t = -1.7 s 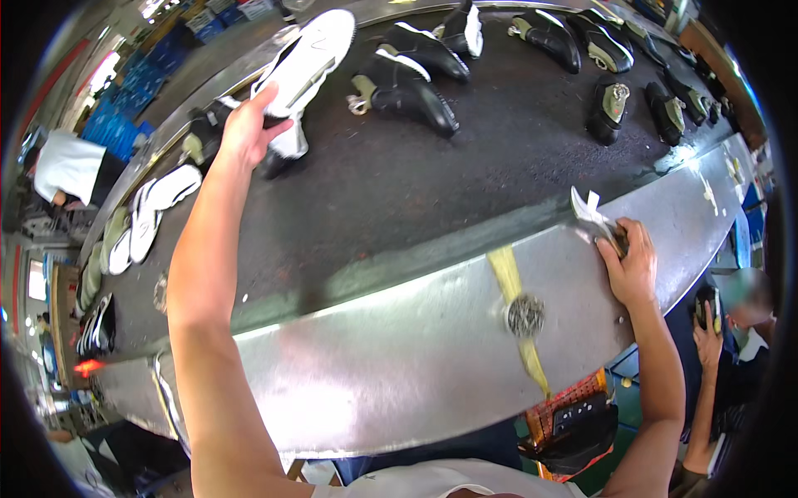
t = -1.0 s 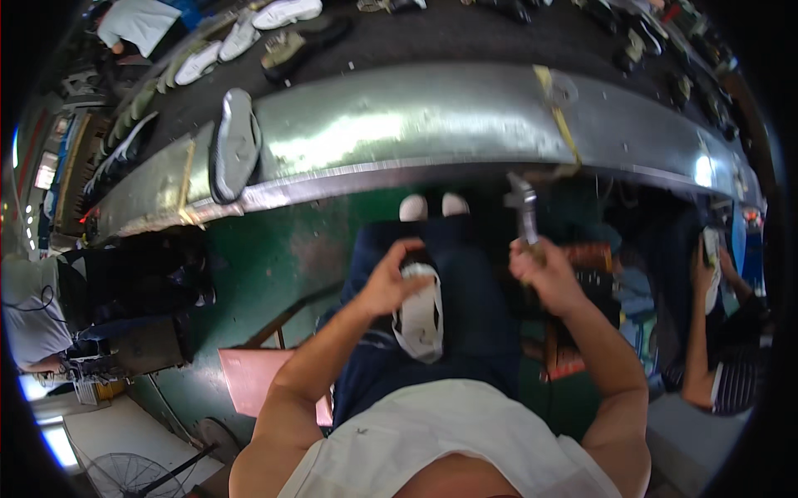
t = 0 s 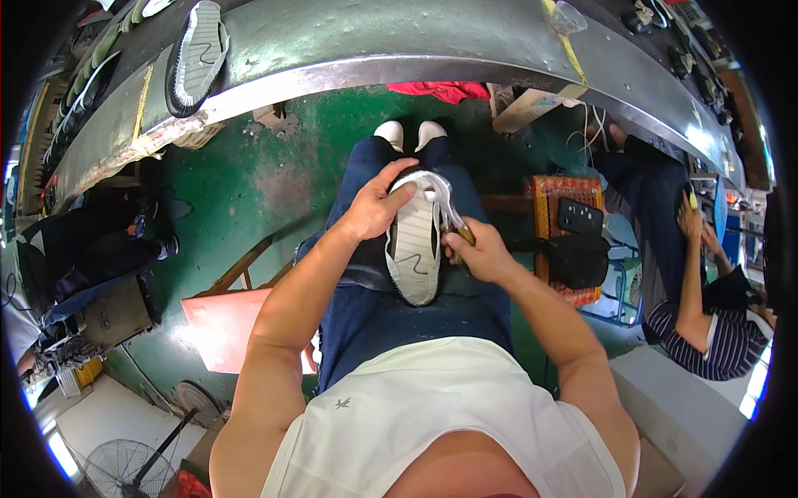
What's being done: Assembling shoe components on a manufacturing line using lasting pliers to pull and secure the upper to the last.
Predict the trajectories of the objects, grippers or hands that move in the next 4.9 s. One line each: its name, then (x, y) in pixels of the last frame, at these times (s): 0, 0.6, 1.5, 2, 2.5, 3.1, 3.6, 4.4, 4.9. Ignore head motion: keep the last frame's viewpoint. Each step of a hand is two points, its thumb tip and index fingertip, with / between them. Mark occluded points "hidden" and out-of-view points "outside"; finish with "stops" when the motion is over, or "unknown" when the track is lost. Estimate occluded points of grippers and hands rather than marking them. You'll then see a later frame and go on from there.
metal lasting pliers: (446, 212) (488, 248) (498, 271) (474, 168) (473, 208) (467, 261) (453, 243) (437, 250) (468, 226)
black loafer on green last: (415, 240) (424, 228) (443, 294) (444, 244) (430, 239) (441, 241) (445, 239) (432, 232) (440, 237)
left hand: (415, 190)/(419, 166) (421, 201)/(418, 163) (445, 331)/(458, 303) (443, 273)/(423, 215) (407, 234)/(416, 226) (421, 275)/(414, 226) (401, 220)/(422, 224) (387, 217)/(409, 220) (429, 234)/(431, 204)
right hand: (446, 238)/(443, 236) (487, 281)/(480, 257) (462, 286)/(463, 253) (458, 196)/(455, 199) (451, 243)/(444, 221) (480, 285)/(476, 269) (489, 261)/(493, 251) (453, 268)/(456, 255) (481, 252)/(487, 242)

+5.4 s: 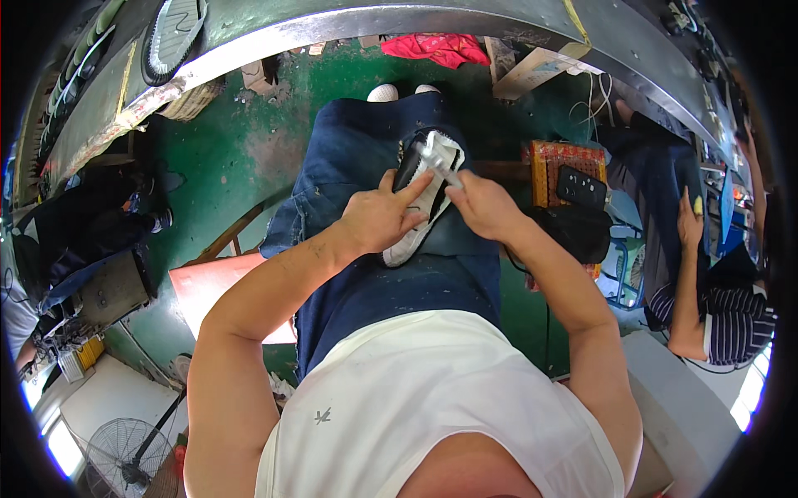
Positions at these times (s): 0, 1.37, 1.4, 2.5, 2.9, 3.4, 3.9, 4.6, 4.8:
metal lasting pliers: (441, 167) (448, 219) (450, 218) (449, 200) (453, 206) (454, 167) (455, 239) (435, 246) (440, 255)
left hand: (417, 211)/(425, 173) (395, 216)/(391, 218) (399, 217)/(395, 220) (412, 212)/(392, 169) (414, 208)/(419, 168) (422, 220)/(404, 174) (410, 256)/(384, 202) (398, 248)/(380, 213) (407, 253)/(387, 213)
right hand: (447, 191)/(461, 189) (471, 248)/(469, 239) (468, 243)/(466, 235) (461, 233)/(471, 238) (460, 231)/(457, 240) (460, 192)/(468, 200) (472, 267)/(481, 264) (456, 271)/(469, 267) (455, 278)/(461, 265)

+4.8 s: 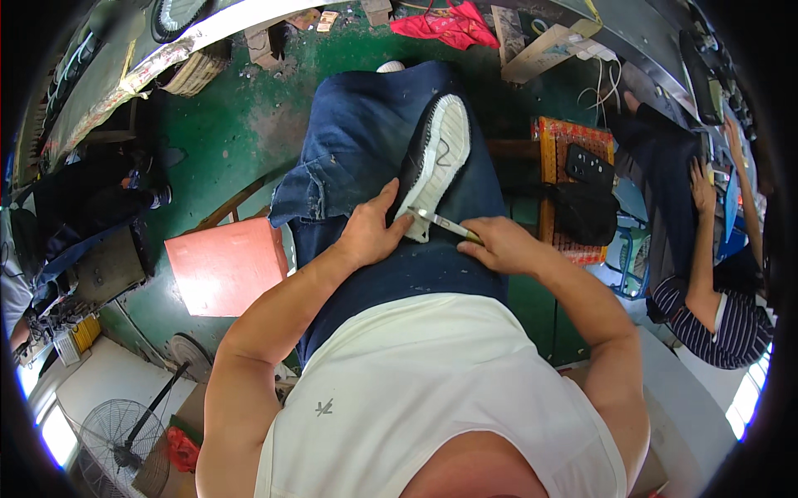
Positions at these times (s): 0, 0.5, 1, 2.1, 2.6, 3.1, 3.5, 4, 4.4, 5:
metal lasting pliers: (444, 224) (460, 177) (649, 25) outside outside hidden hidden hidden hidden hidden
black loafer on green last: (433, 166) (437, 164) outside outside stops
left hand: (410, 220)/(390, 180) (423, 209)/(400, 160) outside unknown
right hand: (460, 248)/(466, 236) (471, 209)/(476, 219) (645, 35)/(644, 52) outside outside outside unknown

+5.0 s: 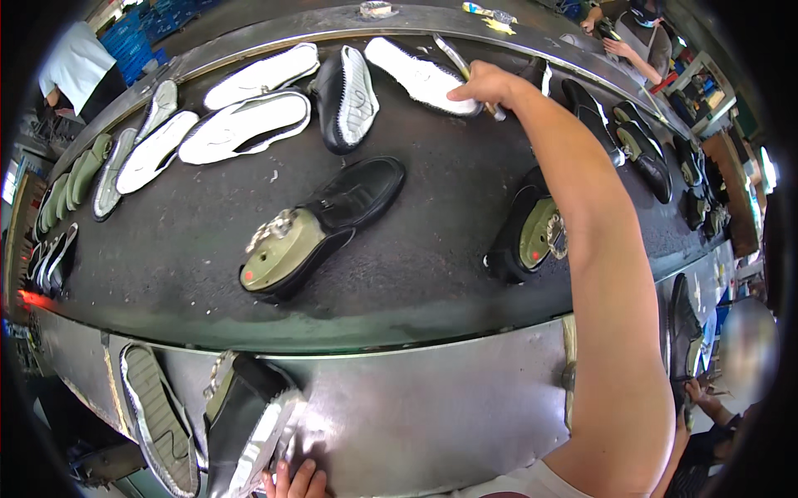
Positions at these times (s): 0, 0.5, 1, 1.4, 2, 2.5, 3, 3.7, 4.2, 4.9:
metal lasting pliers: (464, 68) (599, 378) outside outside outside outside outside outside outside outside
black loafer on green last: (421, 77) (498, 292) outside outside outside outside outside outside outside outside
left hand: (316, 489)/(318, 472) outside/(331, 497) outside outside outside outside outside outside outside outside
right hand: (450, 96)/(470, 90) (534, 393)/(543, 353) outside outside outside outside outside outside outside outside

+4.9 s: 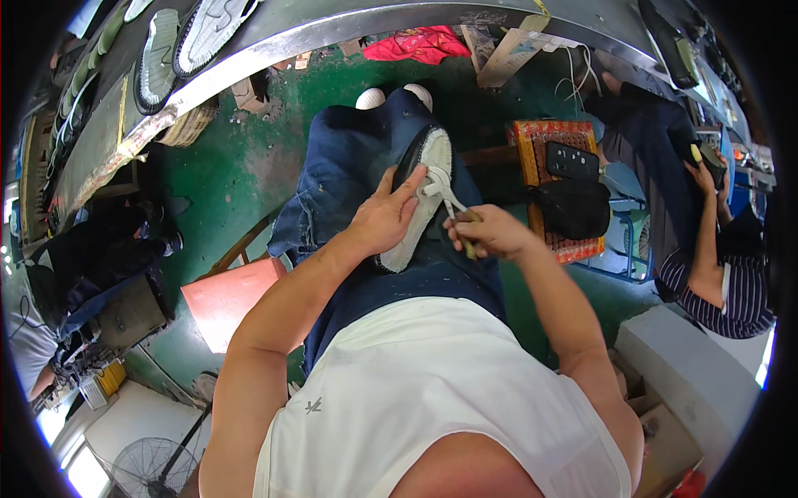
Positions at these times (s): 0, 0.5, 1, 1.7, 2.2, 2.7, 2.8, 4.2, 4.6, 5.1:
metal lasting pliers: (448, 202) (435, 152) (467, 186) (465, 170) (467, 148) (464, 175) (467, 180) (408, 162) (409, 172) (448, 149)
black loafer on green last: (213, 31) (213, 31) (213, 31) (213, 31) (213, 31) outside outside (382, 190) (379, 192) (403, 221)
black loafer on green last: (415, 199) (418, 200) (408, 194) outside outside outside outside hidden hidden hidden
left hand: (414, 202)/(421, 167) (416, 201)/(404, 162) (416, 172)/(405, 168) unknown
right hand: (457, 224)/(452, 225) (444, 180)/(458, 191) (470, 198)/(467, 210) (474, 180)/(463, 198) (477, 152)/(465, 174) (471, 186)/(462, 204) (470, 192)/(463, 206) (414, 191)/(407, 194) (426, 197)/(426, 178) (429, 206)/(430, 174)

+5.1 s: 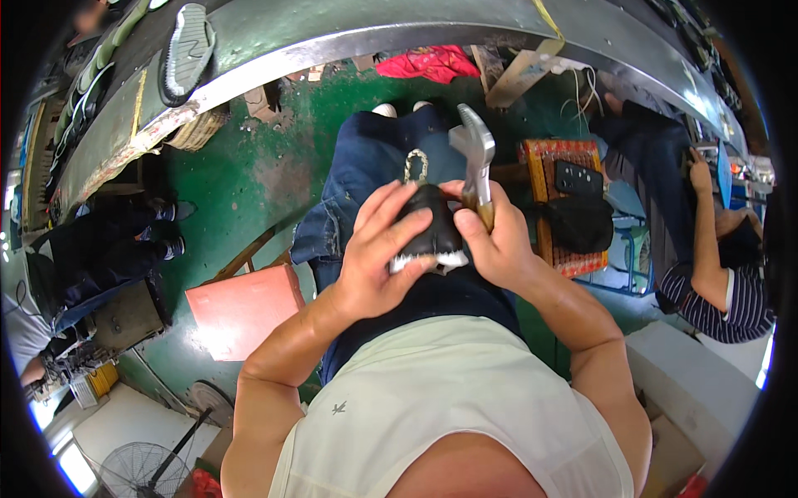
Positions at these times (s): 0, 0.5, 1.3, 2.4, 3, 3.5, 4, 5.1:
metal lasting pliers: (476, 162) (479, 218) (467, 197) (432, 224) (471, 178) (449, 170) (493, 189) (441, 199)
black loafer on green last: (428, 230) (428, 269) (427, 205) (425, 198) (427, 200) (429, 201) (430, 187) (421, 215)
left hand: (427, 262)/(428, 214) (432, 302)/(431, 271) (399, 217)/(415, 197) (385, 188)/(399, 187) (417, 203)/(419, 170) (409, 214)/(387, 191) (395, 240)/(382, 172) (394, 188)/(409, 189)
right hand: (457, 215)/(458, 185) (444, 258)/(444, 226) (440, 221)/(442, 202) (451, 245)/(453, 232) (482, 208)/(486, 208) (460, 190)/(471, 189) (494, 211)/(488, 218) (464, 226)/(476, 220)

